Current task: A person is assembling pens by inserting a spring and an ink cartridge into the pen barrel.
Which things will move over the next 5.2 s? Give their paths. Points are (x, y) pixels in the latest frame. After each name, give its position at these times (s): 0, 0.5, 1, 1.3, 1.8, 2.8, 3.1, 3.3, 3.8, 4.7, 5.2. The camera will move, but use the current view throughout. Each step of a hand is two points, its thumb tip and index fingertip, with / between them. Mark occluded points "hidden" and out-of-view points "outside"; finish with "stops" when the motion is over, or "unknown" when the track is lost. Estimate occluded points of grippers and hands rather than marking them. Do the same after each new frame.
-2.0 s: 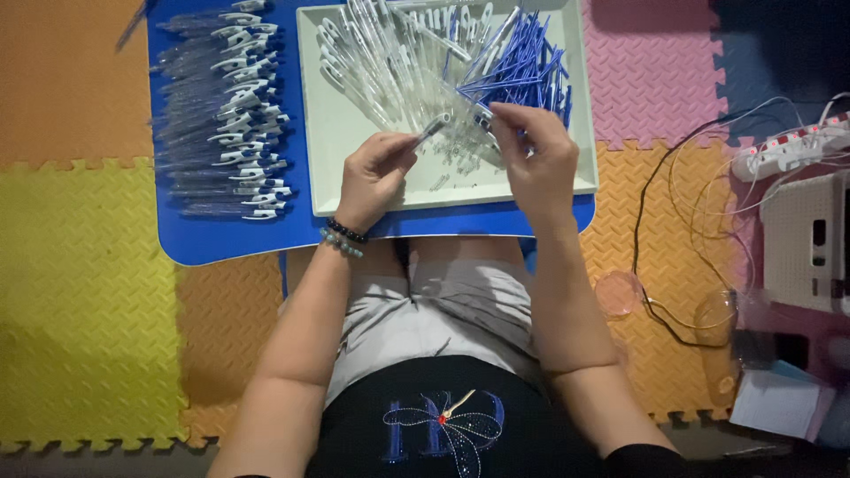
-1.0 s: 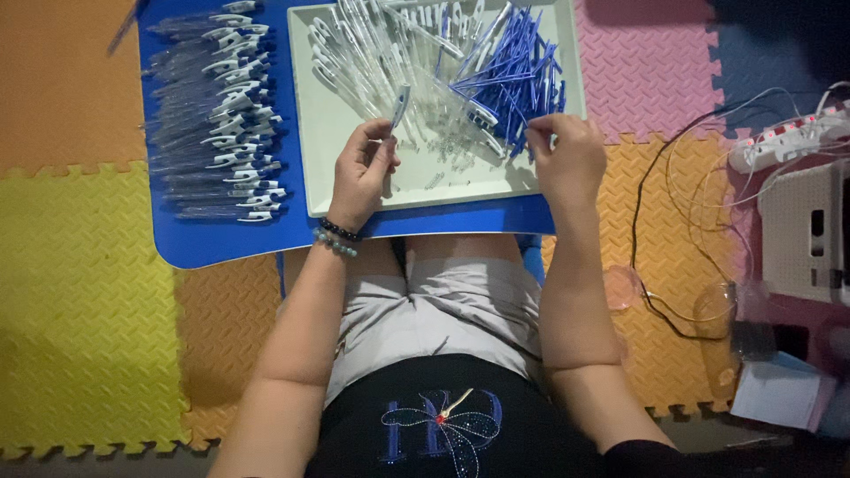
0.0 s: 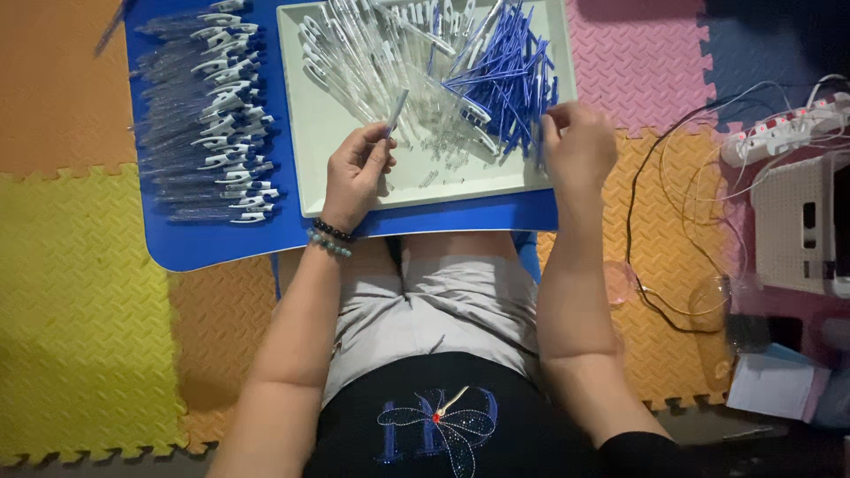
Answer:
clear pen barrel with white clip: (396, 117) (396, 120) (398, 119) (389, 126) (391, 135) (406, 140) stops
blue pen plunger: hidden hidden hidden hidden (407, 153) (440, 115) (442, 115) (442, 113) (439, 122) stops
left hand: (384, 142)/(389, 128) (384, 142)/(390, 128) (386, 144)/(391, 130) (382, 145)/(391, 132) (398, 149)/(398, 140) (395, 154)/(407, 143) stops
right hand: (546, 119)/(552, 117) (535, 118)/(547, 114) (530, 114)/(537, 115) (484, 120)/(486, 105) (416, 164)/(414, 149) (458, 110)/(469, 96) (453, 110)/(454, 91) (453, 109)/(452, 88) (440, 111)/(453, 101) (436, 101)/(445, 97) (439, 98)/(452, 101)

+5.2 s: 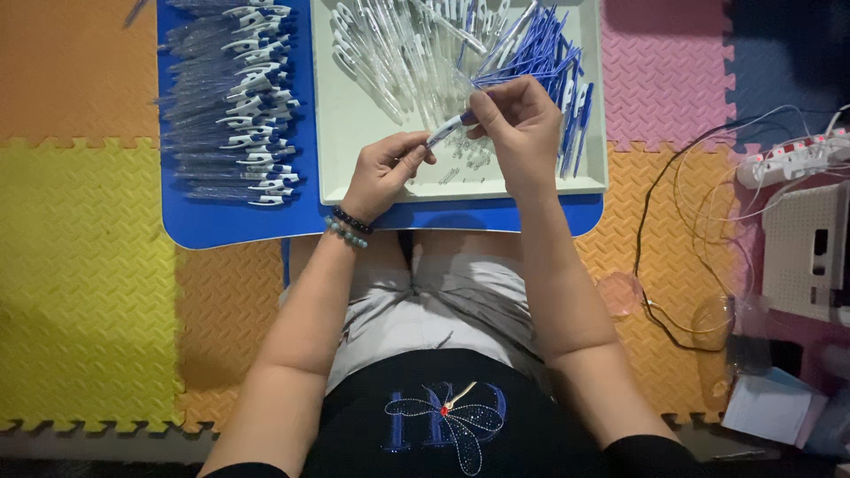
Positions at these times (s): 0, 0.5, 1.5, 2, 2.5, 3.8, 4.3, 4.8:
clear pen barrel with white clip: (437, 134) (436, 134) (437, 132) (437, 133) (438, 132) (225, 60) hidden hidden
left hand: (423, 150)/(435, 139) (422, 150)/(434, 138) (421, 147)/(433, 136) (423, 145)/(433, 135) (423, 143)/(434, 134) (210, 73)/(225, 59) (308, 58)/(313, 33) (470, 111)/(487, 103)
right hand: (474, 94)/(486, 99) (480, 93)/(485, 88) (474, 101)/(474, 103) (465, 110)/(465, 111) (463, 110)/(464, 111) (535, 111)/(532, 107) (484, 160)/(483, 156) (498, 155)/(494, 154)

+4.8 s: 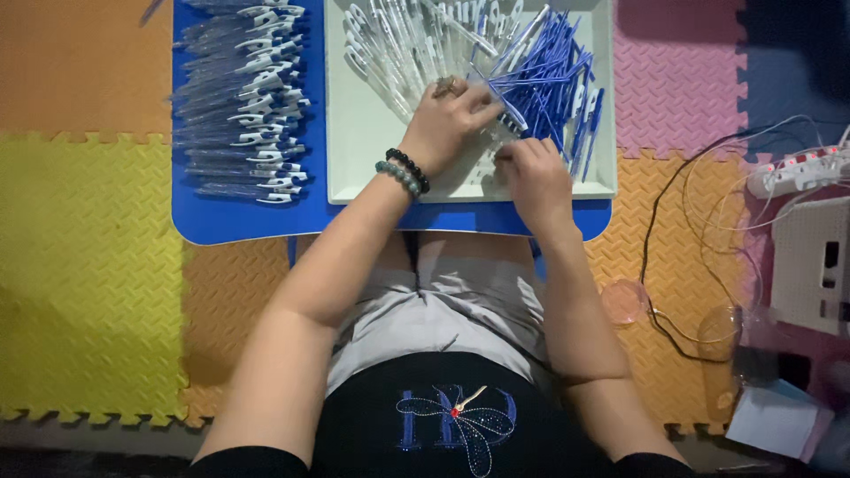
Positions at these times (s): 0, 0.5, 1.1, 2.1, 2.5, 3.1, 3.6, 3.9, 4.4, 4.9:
clear pen barrel with white clip: (505, 116) (482, 134) (482, 143) (476, 140) (454, 122) (446, 114) (468, 131) (468, 132) (479, 139) (476, 134)
blue ink cartridge: hidden hidden hidden hidden hidden hidden (539, 109) (537, 123) (556, 123) (507, 120)
left hand: (480, 114)/(498, 107) (447, 151)/(454, 139) (447, 163)/(452, 152) (445, 164)/(452, 151) (437, 152)/(440, 142) (445, 150)/(444, 142) (442, 150)/(450, 137) (441, 150)/(449, 137) (441, 155)/(456, 137) (445, 159)/(458, 141)
right hand: (506, 159)/(503, 157) (537, 119)/(549, 111) (524, 119)/(533, 120) (511, 127)/(511, 125) (566, 123)/(570, 120) (542, 125)/(556, 116) (548, 114)/(549, 111) (551, 117)/(552, 118) (553, 121)/(566, 103) (524, 110)/(539, 103)

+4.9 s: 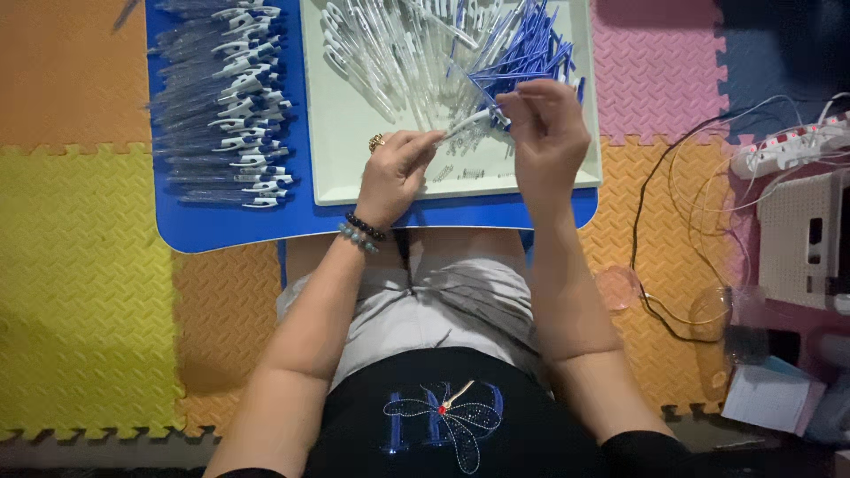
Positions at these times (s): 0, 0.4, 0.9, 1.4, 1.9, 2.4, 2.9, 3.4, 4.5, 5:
clear pen barrel with white clip: (460, 126) (458, 121) (430, 111) (429, 110) (430, 113) (430, 110) (430, 124) (443, 136) (440, 140) (429, 142)
blue pen plunger: hidden hidden hidden hidden (539, 148) (505, 172) (500, 194) (486, 157) (512, 156) (452, 175)
left hand: (430, 153)/(442, 134) (434, 147)/(445, 132) (427, 143)/(425, 127) (427, 144)/(423, 129) (428, 144)/(425, 129) (427, 146)/(425, 132) (427, 158)/(422, 143) (426, 164)/(429, 147) (423, 165)/(429, 152) (433, 172)/(424, 159)
right hand: (506, 99)/(520, 92) (491, 114)/(490, 99) (579, 130)/(586, 119) (545, 139)/(552, 126) (536, 151)/(540, 141) (502, 178)/(505, 175) (497, 199)/(501, 194) (493, 174)/(493, 165) (518, 147)/(505, 133) (437, 174)/(436, 153)

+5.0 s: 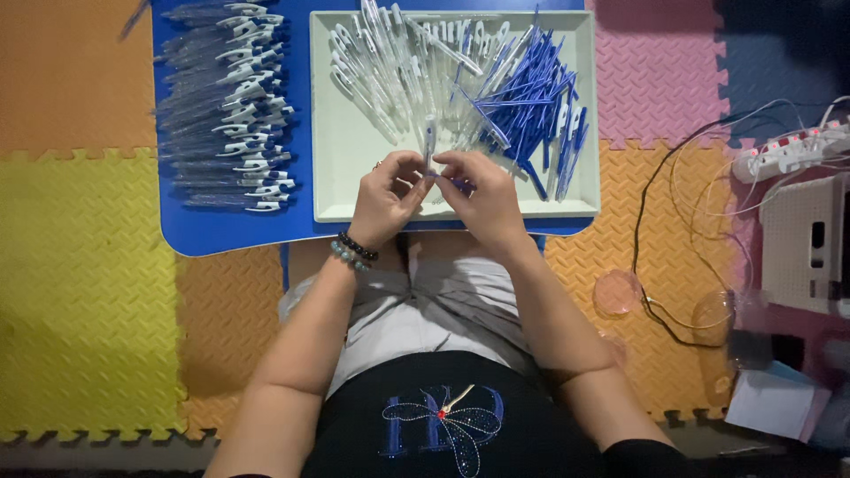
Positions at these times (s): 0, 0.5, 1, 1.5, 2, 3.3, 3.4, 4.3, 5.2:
clear pen barrel with white clip: (429, 149) (448, 161) (454, 165) (457, 159) stops
blue pen plunger: (452, 181) (488, 139) (493, 141) (496, 133) (498, 130) (494, 134) (494, 135) (493, 134) hidden
left hand: (433, 178)/(424, 165) (433, 181)/(435, 168) (437, 182)/(440, 170) (433, 178)/(440, 169) (431, 176)/(439, 167) stops
right hand: (437, 180)/(435, 159) (487, 134)/(504, 115) (498, 134)/(513, 119) (505, 124)/(516, 112) (508, 123)/(512, 108) (505, 127)/(510, 122) (503, 127)/(509, 126) (502, 130)/(498, 123) (493, 141)/(484, 136)

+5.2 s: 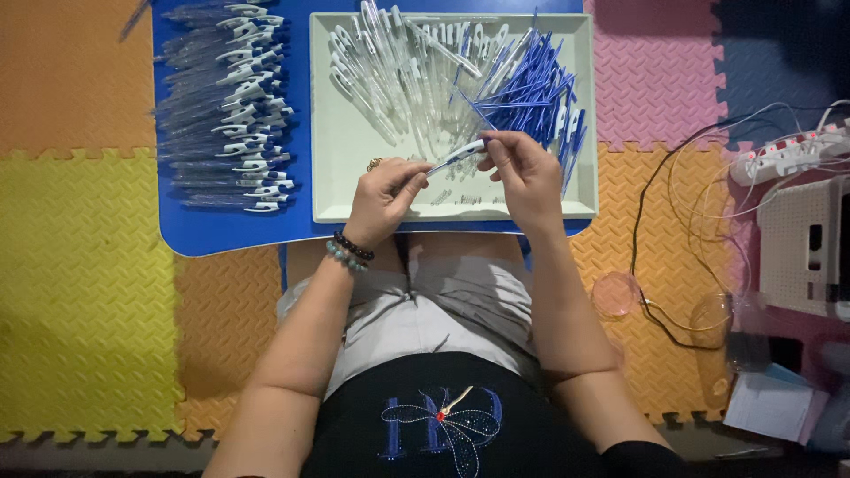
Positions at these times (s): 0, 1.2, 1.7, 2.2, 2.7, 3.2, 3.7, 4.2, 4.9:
clear pen barrel with white clip: (453, 158) (456, 159) (443, 134) (255, 58) hidden hidden hidden hidden hidden
clear pen barrel with white clip: hidden hidden (489, 130) (489, 130) (489, 130) (489, 130) (462, 125) (442, 152) (427, 161)
left hand: (425, 173)/(433, 165) (427, 175)/(435, 167) (415, 167)/(421, 151) (228, 92)/(247, 61) (182, 84)/(197, 49) (425, 114)/(442, 106) (433, 129)/(449, 115) (427, 173)/(431, 157) (412, 180)/(419, 164)
right hand: (492, 143)/(483, 138) (492, 138)/(488, 142) (541, 143)/(543, 139) (533, 183)/(537, 166) (526, 179)/(528, 175) (467, 197)/(471, 199) (479, 187)/(481, 182) (518, 122)/(528, 115) (492, 131)/(503, 116)

